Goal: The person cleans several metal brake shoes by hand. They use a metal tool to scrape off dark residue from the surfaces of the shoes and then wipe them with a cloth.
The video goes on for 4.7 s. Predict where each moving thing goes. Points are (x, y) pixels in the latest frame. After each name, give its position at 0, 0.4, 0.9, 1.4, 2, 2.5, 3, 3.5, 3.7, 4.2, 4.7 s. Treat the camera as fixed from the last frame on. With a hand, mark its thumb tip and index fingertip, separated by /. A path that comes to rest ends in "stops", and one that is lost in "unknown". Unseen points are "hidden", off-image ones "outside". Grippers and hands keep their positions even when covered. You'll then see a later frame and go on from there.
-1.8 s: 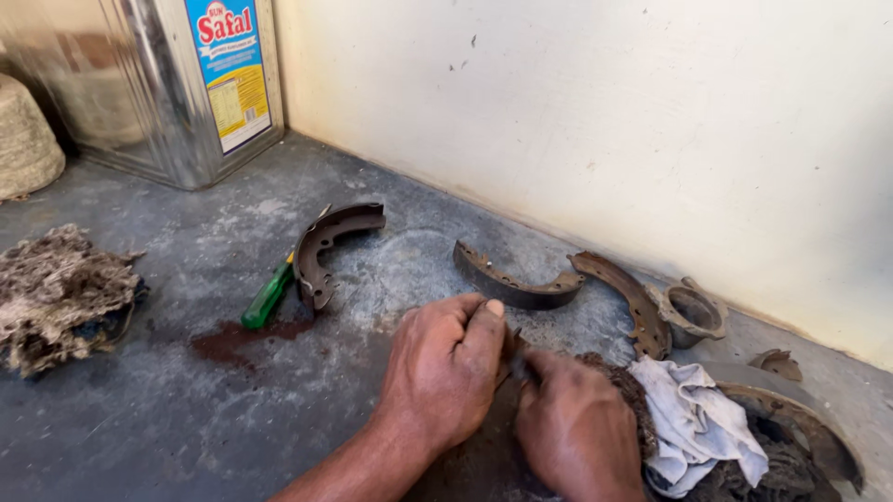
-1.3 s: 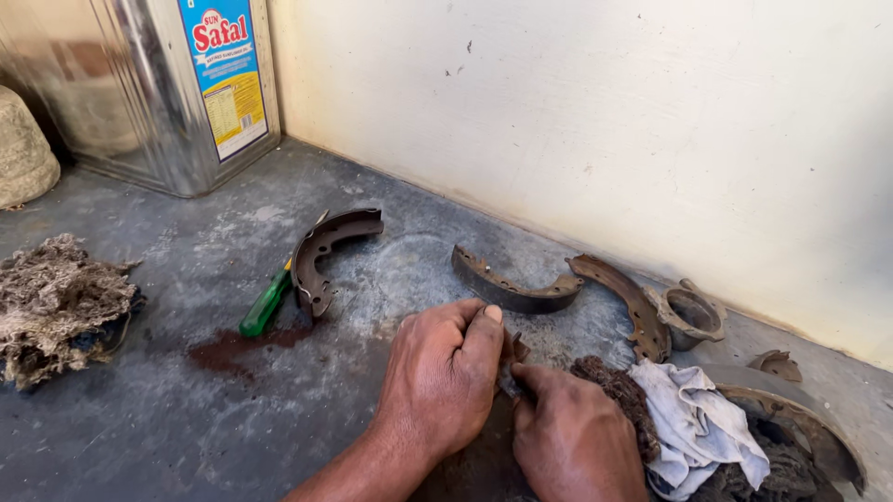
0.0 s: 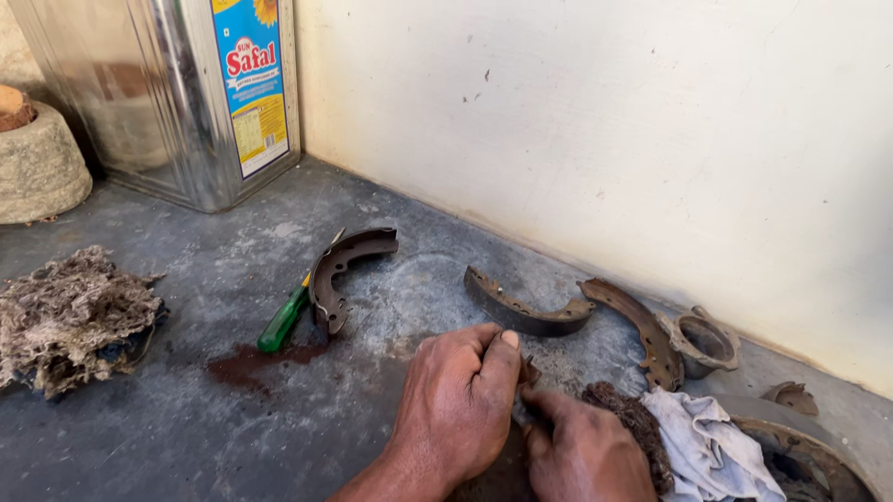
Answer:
flat metal scraper blade: (525, 411) (551, 393) (542, 402) (541, 410) (537, 414) (533, 407) (531, 413) (524, 414) (521, 415) (522, 423) (546, 405)
left hand: (511, 334)/(510, 376) (512, 328)/(502, 380) (514, 330)/(511, 372) (512, 332)/(509, 378) (513, 333)/(512, 371) (510, 332)/(510, 375) (507, 339)/(501, 378) (510, 334)/(501, 378) (510, 333)/(506, 369) (505, 336)/(507, 369) (514, 412)/(473, 399)
right hand: (539, 432)/(530, 388) (552, 411)/(552, 375) (544, 415)/(548, 382) (543, 423)/(541, 385) (543, 431)/(544, 392) (549, 434)/(546, 397) (557, 438)/(550, 410) (545, 432)/(542, 415) (532, 431)/(533, 409) (523, 440)/(525, 407) (547, 427)/(546, 382)

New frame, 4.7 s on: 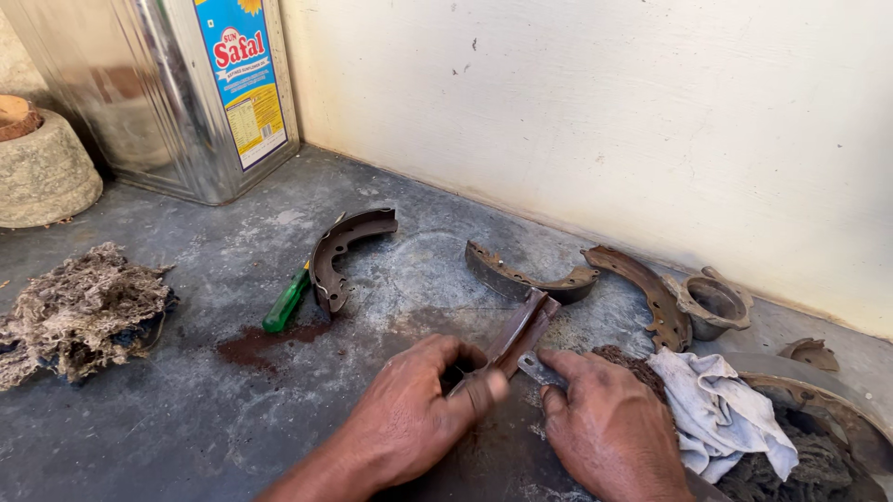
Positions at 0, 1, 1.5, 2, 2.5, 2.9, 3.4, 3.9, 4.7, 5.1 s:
rusty brown brake shoe: (516, 342) (499, 353) (506, 346) (504, 347) (506, 348) (507, 346) (511, 341) (505, 349) (509, 341) (515, 341)
flat metal scraper blade: (546, 374) (520, 381) (525, 397) (536, 388) (539, 389) (539, 391) (536, 390) (525, 410) (525, 403) (522, 401)
left hand: (507, 380)/(472, 371) (503, 453)/(488, 346) (495, 449)/(482, 337) (495, 449)/(481, 334) (494, 448)/(478, 334) (493, 447)/(482, 334) (494, 442)/(481, 329) (492, 452)/(478, 338) (496, 441)/(482, 326) (496, 442)/(485, 331)
right hand: (547, 394)/(546, 351) (530, 400)/(530, 378) (521, 406)/(524, 374) (534, 404)/(532, 377) (540, 407)/(543, 375) (537, 405)/(540, 370) (543, 407)/(544, 376) (521, 432)/(523, 405) (532, 421)/(531, 388) (524, 414)/(525, 386)

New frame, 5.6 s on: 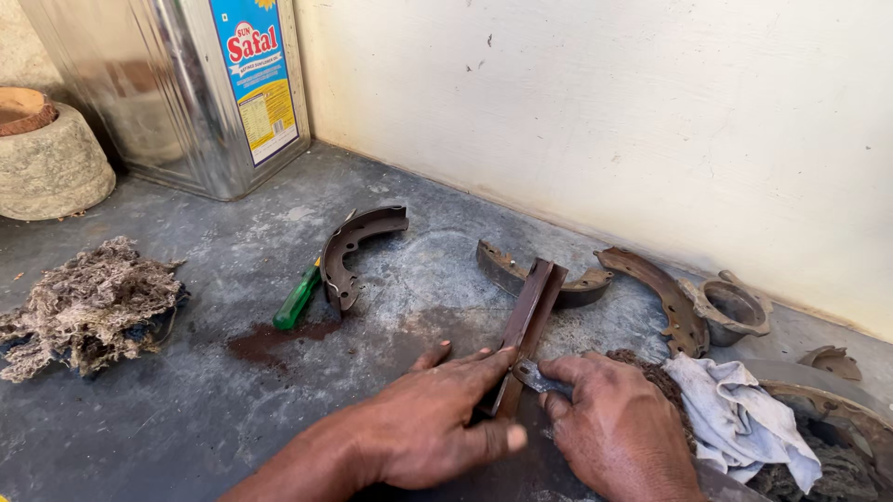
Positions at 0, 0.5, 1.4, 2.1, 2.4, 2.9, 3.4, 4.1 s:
rusty brown brake shoe: (525, 337) (515, 332) (522, 338) (524, 336) (516, 330) (513, 325) (505, 325) (506, 327)
flat metal scraper blade: (543, 381) (546, 396) (560, 389) (548, 398) (545, 401) (550, 418) (817, 265) (726, 464)
left hand: (520, 443)/(506, 342) (521, 453)/(507, 346) (504, 454)/(517, 361) (507, 458)/(517, 365) (512, 450)/(515, 352) stops
right hand: (543, 399)/(550, 375) (542, 410)/(537, 383) (559, 411)/(559, 376) (556, 422)/(550, 390) (551, 423)/(552, 389) (555, 435)/(548, 394) (726, 315)/(741, 273) (670, 451)/(669, 442)

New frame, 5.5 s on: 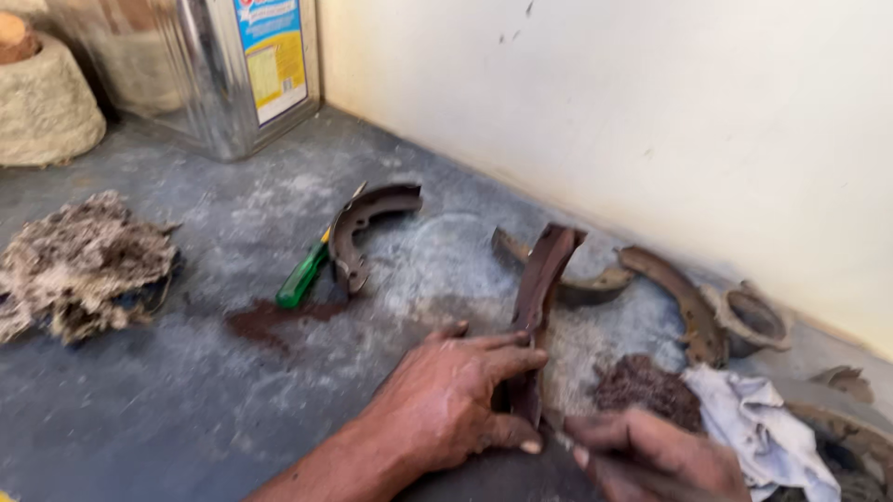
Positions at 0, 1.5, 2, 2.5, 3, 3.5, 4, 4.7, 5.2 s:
rusty brown brake shoe: (534, 321) (530, 323) (535, 321) (537, 325) (533, 327) (543, 337) stops
flat metal scraper blade: (607, 463) (666, 478) (639, 474) (674, 473) (676, 479) (629, 477) (639, 484) (661, 488) (633, 483)
left hand: (532, 457)/(536, 353) (531, 449)/(533, 350) (535, 456)/(533, 354) (533, 449)/(537, 350) (535, 459)/(534, 355) (548, 473)/(539, 371) (550, 472)/(545, 367) (544, 460)/(542, 369) (554, 472)/(551, 367)
right hand: (589, 456)/(582, 434) (587, 436)/(593, 424) (588, 444)/(585, 431) (576, 436)/(572, 425) (582, 438)/(582, 424) (581, 451)/(582, 447) (583, 449)/(594, 440) stops

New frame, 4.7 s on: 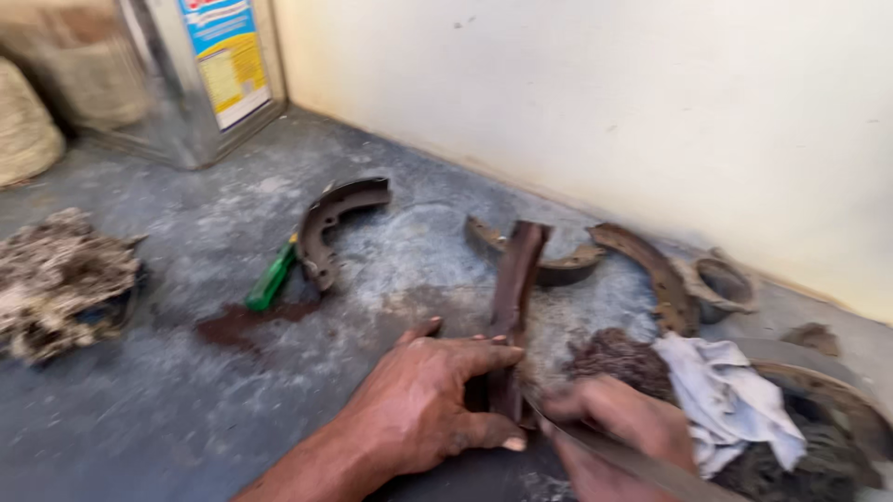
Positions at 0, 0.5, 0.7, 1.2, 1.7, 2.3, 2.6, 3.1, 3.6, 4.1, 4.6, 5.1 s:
rusty brown brake shoe: (509, 319) (505, 323) (505, 325) (512, 326) (515, 325) (520, 342) (524, 346) (527, 350) (525, 357) (532, 346) stops
flat metal scraper blade: (628, 462) (600, 459) (606, 459) (631, 460) (639, 463) (627, 467) (602, 468) (604, 474) (621, 476) (620, 479) (636, 477) (623, 474)
left hand: (510, 444)/(509, 354) (518, 455)/(515, 352) (517, 458)/(510, 360) (512, 459)/(511, 357) (513, 451)/(511, 357) (519, 473)/(508, 368) (514, 477)/(509, 383) (519, 477)/(515, 382) (515, 482)/(514, 392) (518, 469)/(516, 377) (522, 472)/(518, 377) (520, 471)/(521, 386)
right hand: (556, 428)/(562, 416) (551, 425)/(560, 418) (567, 430)/(575, 422) (544, 423)/(551, 416) (559, 424)/(565, 413) (576, 450)/(572, 436) (558, 445)/(563, 435) (562, 447)/(567, 444) (573, 441)/(580, 428) (565, 449)/(568, 447) (561, 442)/(566, 430) (564, 443)/(572, 436)

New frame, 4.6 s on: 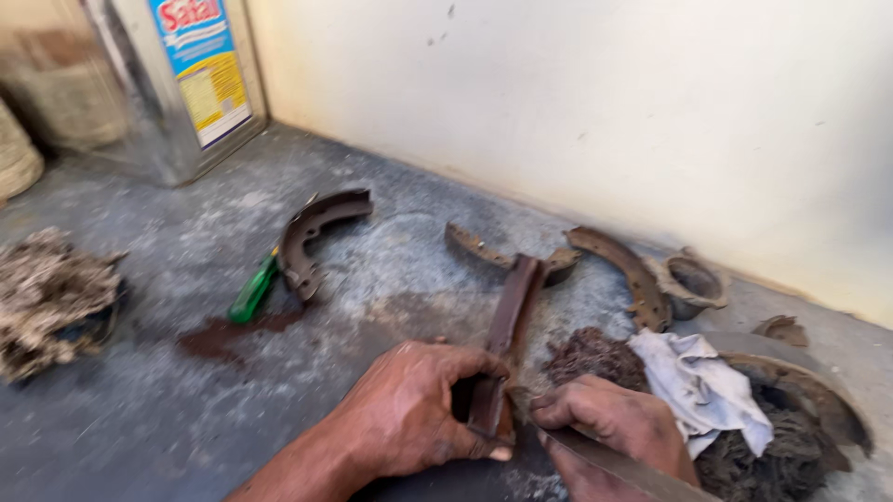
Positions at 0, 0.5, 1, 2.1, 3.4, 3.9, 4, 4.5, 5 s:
flat metal scraper blade: (614, 464) (602, 462) (598, 464) (611, 464) (602, 468) (625, 476) (623, 468) (577, 460) (589, 453)

